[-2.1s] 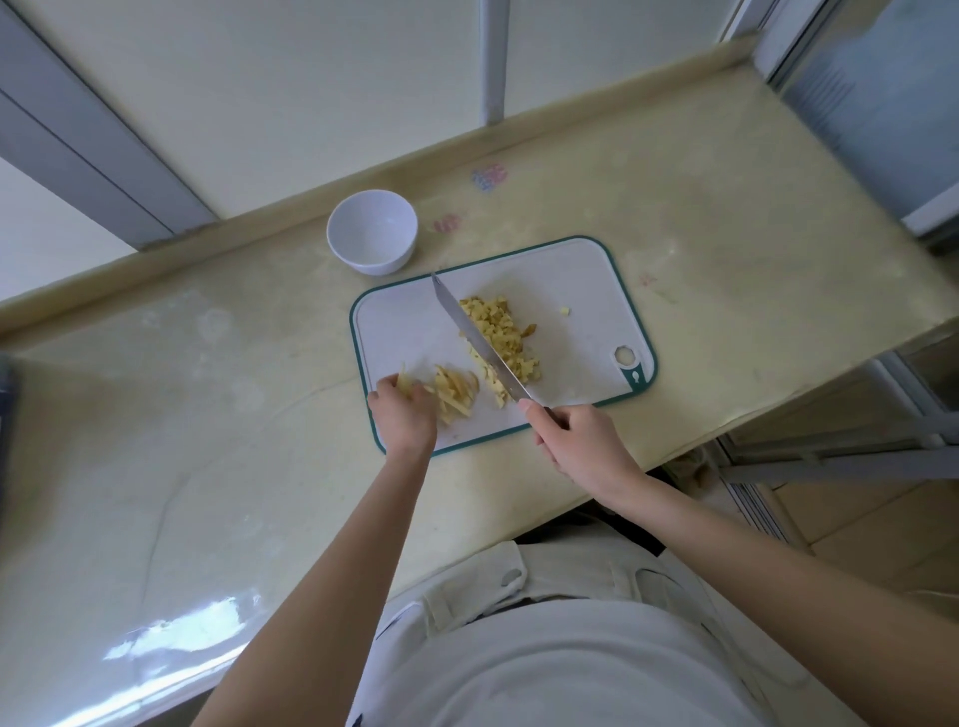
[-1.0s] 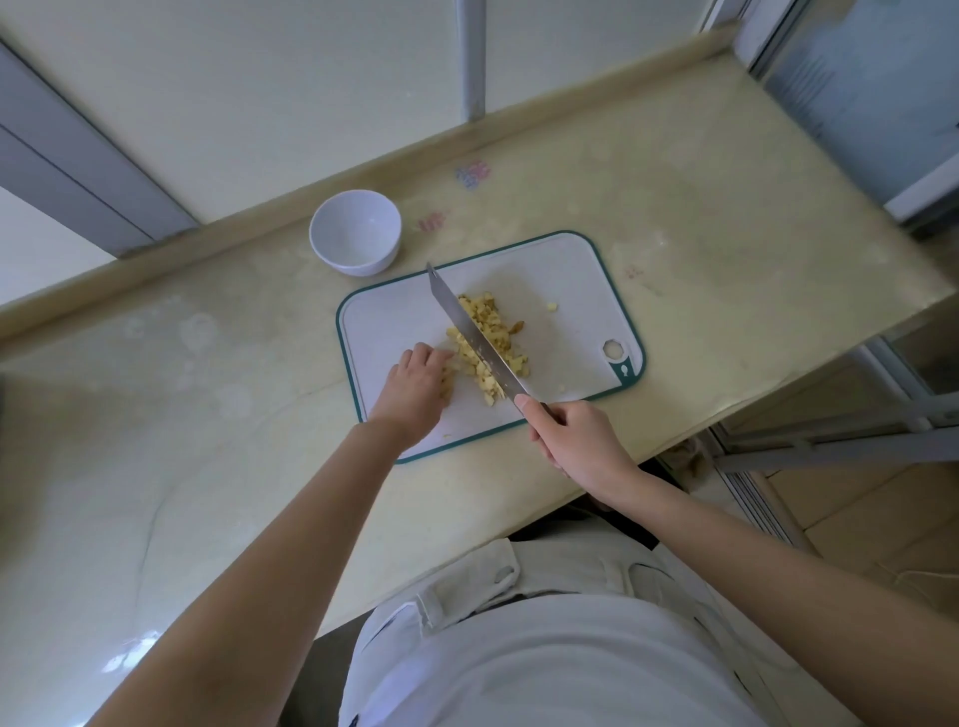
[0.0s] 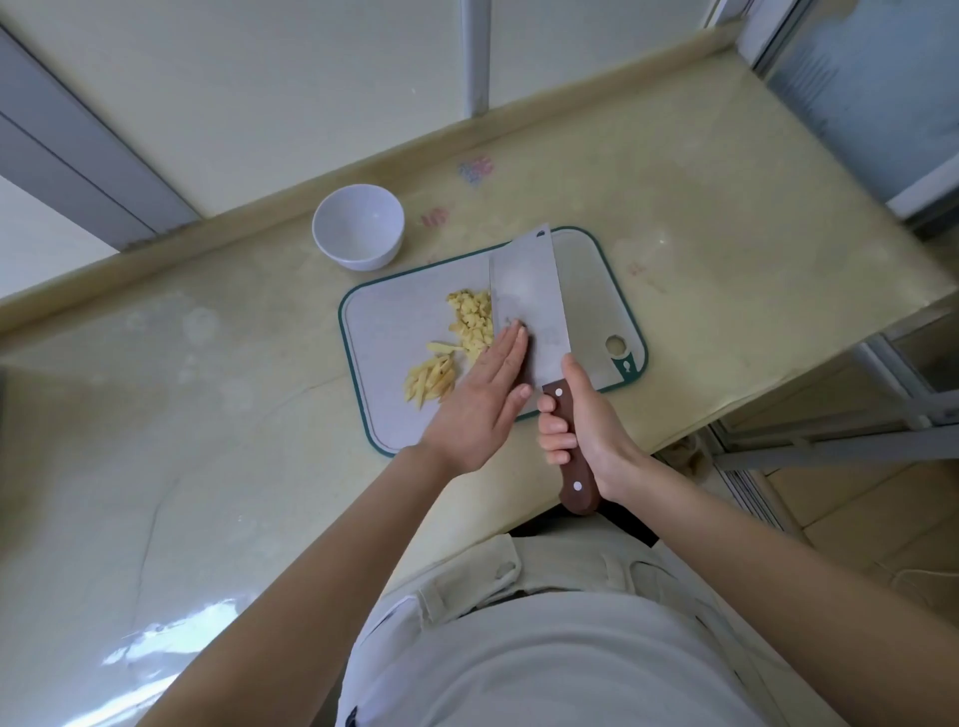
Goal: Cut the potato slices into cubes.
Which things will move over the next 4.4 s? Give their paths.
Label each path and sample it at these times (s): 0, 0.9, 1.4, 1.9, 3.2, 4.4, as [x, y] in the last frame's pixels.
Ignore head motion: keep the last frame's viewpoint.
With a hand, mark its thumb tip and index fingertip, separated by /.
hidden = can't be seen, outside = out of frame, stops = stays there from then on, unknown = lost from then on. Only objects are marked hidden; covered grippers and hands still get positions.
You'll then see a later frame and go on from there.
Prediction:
cleaver with wooden handle: [542, 342] [520, 364] [519, 383] [526, 393] [496, 347] [475, 373]
left hand: [529, 380]/[522, 325] [538, 394]/[548, 364] [536, 394]/[547, 361] [496, 350]/[504, 326] [430, 340]/[449, 335] [444, 368]/[434, 349]
right hand: [563, 353]/[551, 408] [536, 407]/[588, 415] [539, 433]/[592, 434] [541, 436]/[592, 440] [529, 395]/[546, 447] [500, 398]/[514, 451]

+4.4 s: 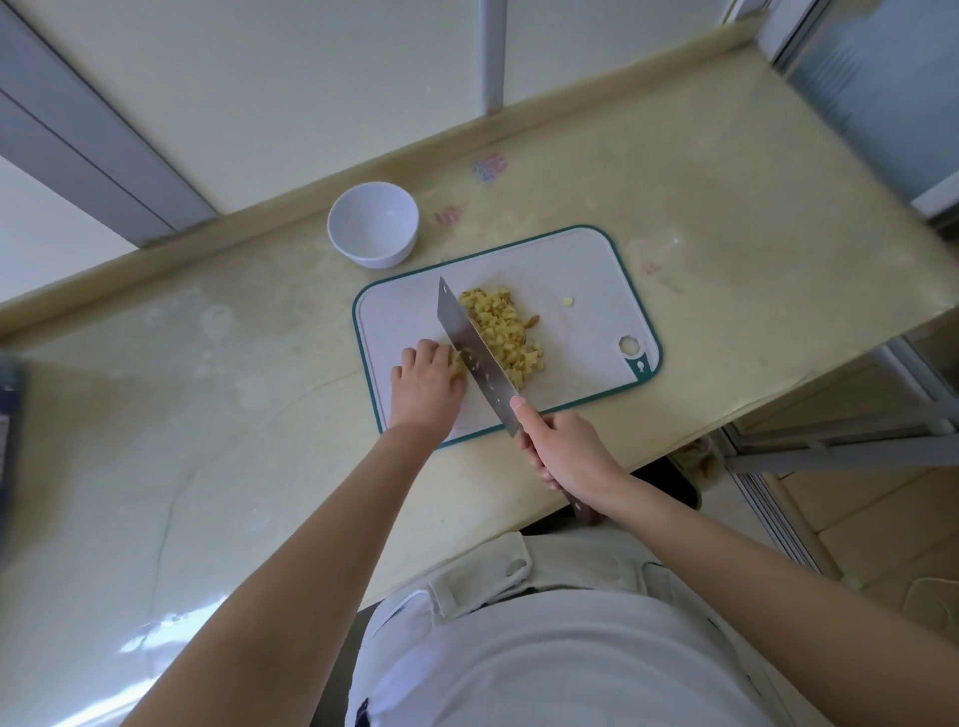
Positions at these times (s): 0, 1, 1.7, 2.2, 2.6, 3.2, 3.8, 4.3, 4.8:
cleaver with wooden handle: [489, 372] [501, 365] [501, 366] [500, 367] [499, 366] [482, 373] [476, 368] [474, 369] [469, 365]
left hand: [456, 366]/[447, 347] [468, 355]/[456, 348] [452, 338]/[450, 339] [414, 348]/[412, 334] [460, 383]/[443, 334] [460, 391]/[434, 341] [459, 383]/[427, 346] stops

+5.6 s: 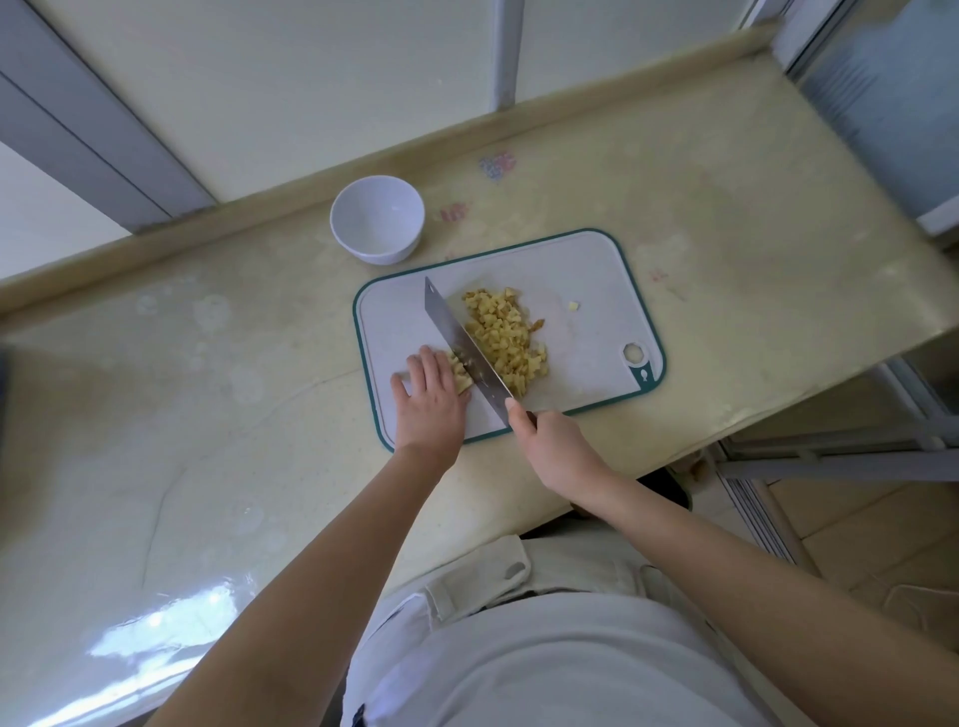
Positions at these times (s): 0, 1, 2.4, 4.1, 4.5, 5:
cleaver with wooden handle: [479, 369] [479, 378] [479, 379] [465, 383] stops
left hand: [460, 386]/[430, 351] [452, 392]/[431, 358] [453, 392]/[433, 361] [435, 419]/[428, 384] stops
right hand: [506, 398]/[535, 448] [505, 407]/[546, 459] [506, 404]/[534, 450] [491, 411]/[526, 462] [507, 425]/[511, 440] [492, 407]/[519, 456]

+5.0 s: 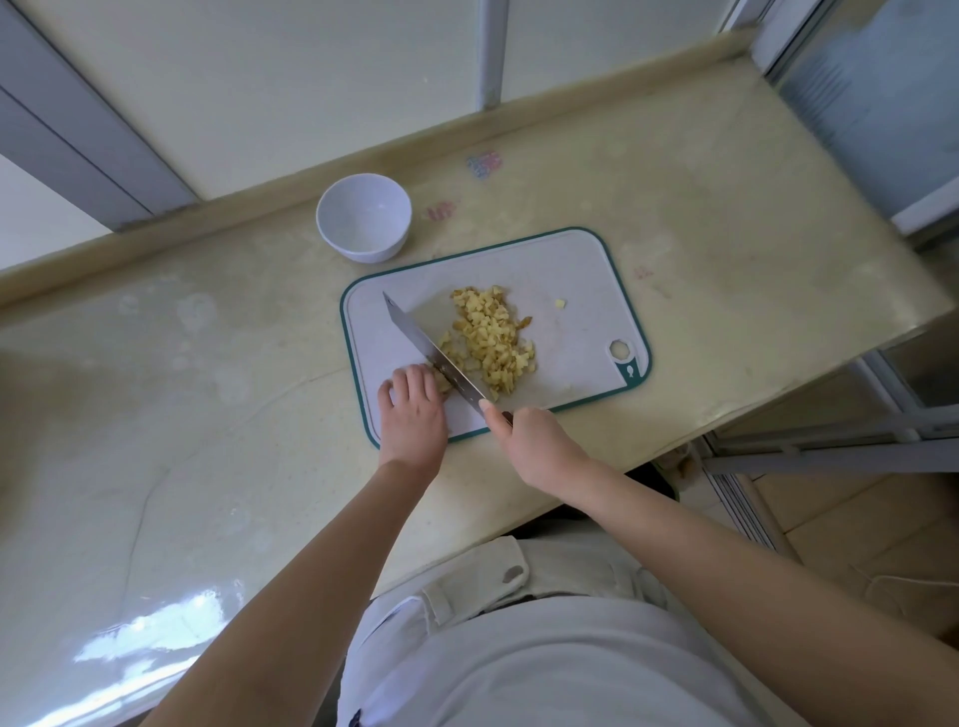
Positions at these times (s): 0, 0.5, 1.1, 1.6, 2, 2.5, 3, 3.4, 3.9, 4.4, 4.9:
left hand: [426, 412]/[418, 381] [430, 395]/[416, 378] [426, 392]/[413, 378] [420, 413]/[414, 396] [418, 413]/[422, 396] [415, 414]/[421, 391] [419, 408]/[420, 379] [427, 404]/[417, 365] [412, 403]/[416, 380] [404, 413]/[416, 389] [406, 417]/[417, 390]
right hand: [481, 403]/[507, 452] [493, 391]/[527, 443] [478, 402]/[515, 456] [471, 407]/[503, 458] [516, 437]/[515, 371] [472, 408]/[493, 450] [480, 395]/[517, 445] [479, 404]/[517, 451] [476, 410]/[518, 462] [477, 415]/[508, 458] [470, 419]/[507, 470]

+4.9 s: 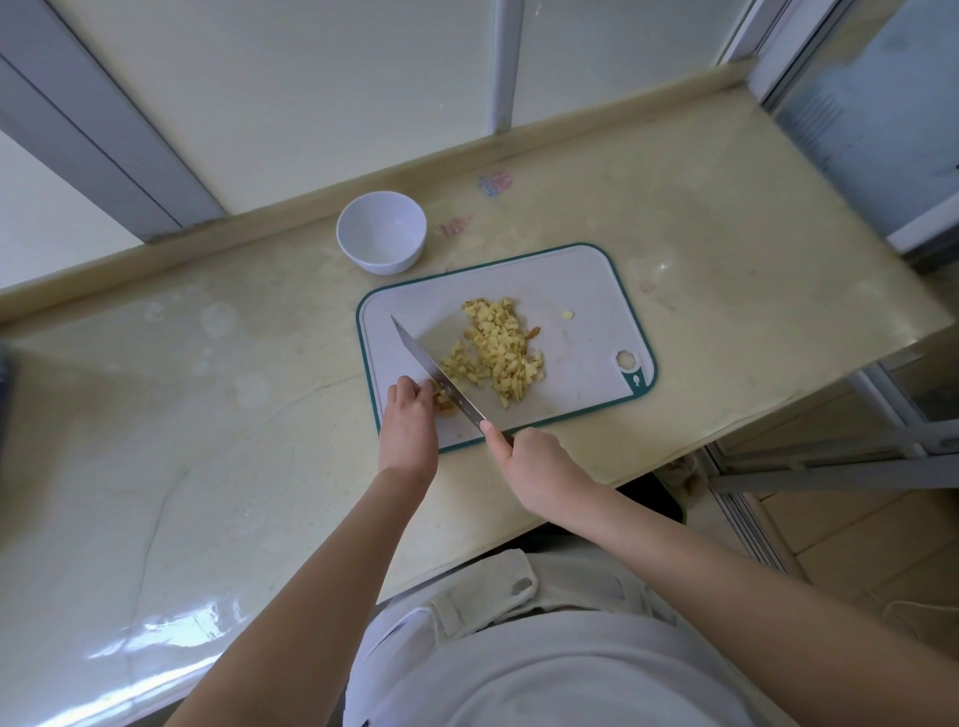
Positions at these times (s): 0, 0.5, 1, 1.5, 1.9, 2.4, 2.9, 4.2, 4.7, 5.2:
left hand: [417, 423]/[429, 397] [419, 420]/[429, 393] [419, 414]/[430, 394] [428, 401]/[427, 391] [428, 401]/[426, 384] [422, 400]/[430, 401] [424, 397]/[426, 390] [431, 403]/[426, 387] [426, 406]/[417, 393] [423, 409]/[424, 411]
right hand: [482, 423]/[517, 473] [480, 426]/[510, 469] [482, 417]/[517, 465] [493, 401]/[525, 447] [489, 407]/[528, 462] [481, 417]/[520, 472] [481, 424]/[507, 458] [482, 393]/[517, 439] [479, 403]/[516, 451] [474, 412]/[515, 455]

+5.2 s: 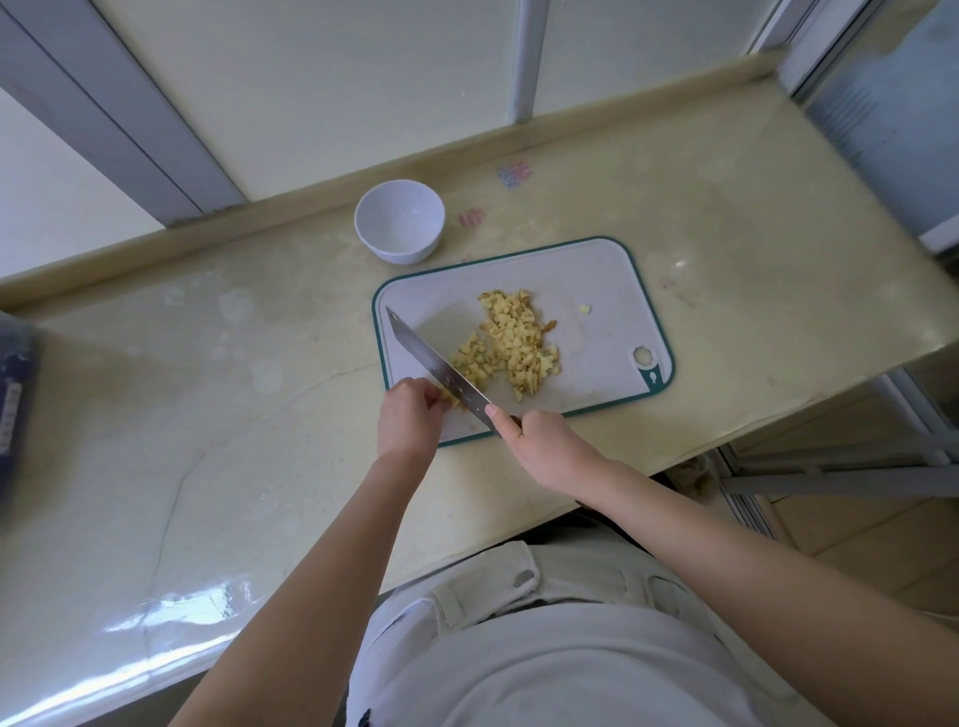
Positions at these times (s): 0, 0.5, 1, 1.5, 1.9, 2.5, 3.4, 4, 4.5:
cleaver with wooden handle: [457, 385] [441, 380] [453, 372] [454, 378] [450, 384] [451, 382] [454, 396] [451, 395] [489, 371]
right hand: [489, 405]/[529, 449] [468, 412]/[499, 455] [483, 393]/[526, 436] [483, 405]/[527, 453] [480, 412]/[524, 459] [481, 404]/[526, 446] [482, 420]/[533, 463] [479, 418]/[520, 463] [516, 384]/[527, 448]

